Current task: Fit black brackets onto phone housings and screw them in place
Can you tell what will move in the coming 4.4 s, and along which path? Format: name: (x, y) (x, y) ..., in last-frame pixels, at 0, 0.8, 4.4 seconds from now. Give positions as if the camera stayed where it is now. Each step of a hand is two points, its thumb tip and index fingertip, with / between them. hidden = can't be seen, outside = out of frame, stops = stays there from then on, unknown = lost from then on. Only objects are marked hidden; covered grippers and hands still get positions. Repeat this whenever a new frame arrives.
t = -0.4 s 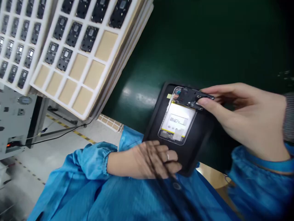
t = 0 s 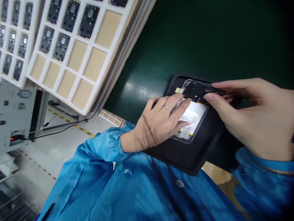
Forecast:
left hand: (189, 123)/(188, 102) (196, 125)/(191, 98) (190, 90)/(197, 86)

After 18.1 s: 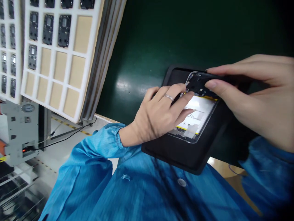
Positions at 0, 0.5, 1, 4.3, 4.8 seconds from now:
black plastic bracket: (205, 85) (205, 85) (204, 84) (207, 82) (207, 79)
open phone housing with battery: (196, 109) (195, 108) (195, 108) (190, 111) (193, 108)
left hand: (196, 113)/(192, 95) (196, 123)/(192, 95) (196, 122)/(193, 93) (197, 88)/(199, 80) (205, 112)/(212, 83)
right hand: (208, 87)/(209, 70) (209, 87)/(212, 71) (207, 88)/(210, 72) (215, 96)/(215, 80) unknown

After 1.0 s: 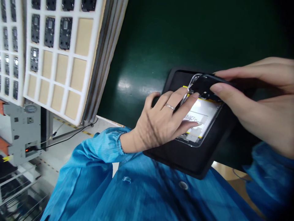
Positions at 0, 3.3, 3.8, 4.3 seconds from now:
black plastic bracket: (208, 87) (211, 85) (211, 81) (216, 74)
open phone housing with battery: (198, 110) (193, 114) (196, 111) (193, 106)
left hand: (200, 126)/(196, 96) (201, 91)/(203, 82) (209, 116)/(217, 86) (214, 117)/(227, 81)
right hand: (211, 91)/(214, 75) (219, 99)/(220, 83) unknown

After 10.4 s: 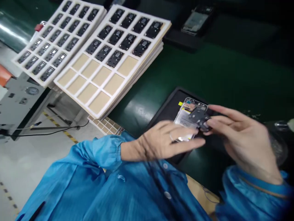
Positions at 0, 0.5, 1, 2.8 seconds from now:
open phone housing with battery: (188, 119) (188, 119) (183, 133) (187, 134)
black foam tray: (179, 126) (173, 138) (179, 135) (179, 135)
left hand: (183, 148)/(196, 143) (175, 181)/(179, 176) (183, 139)/(182, 126) (191, 150)/(193, 130)

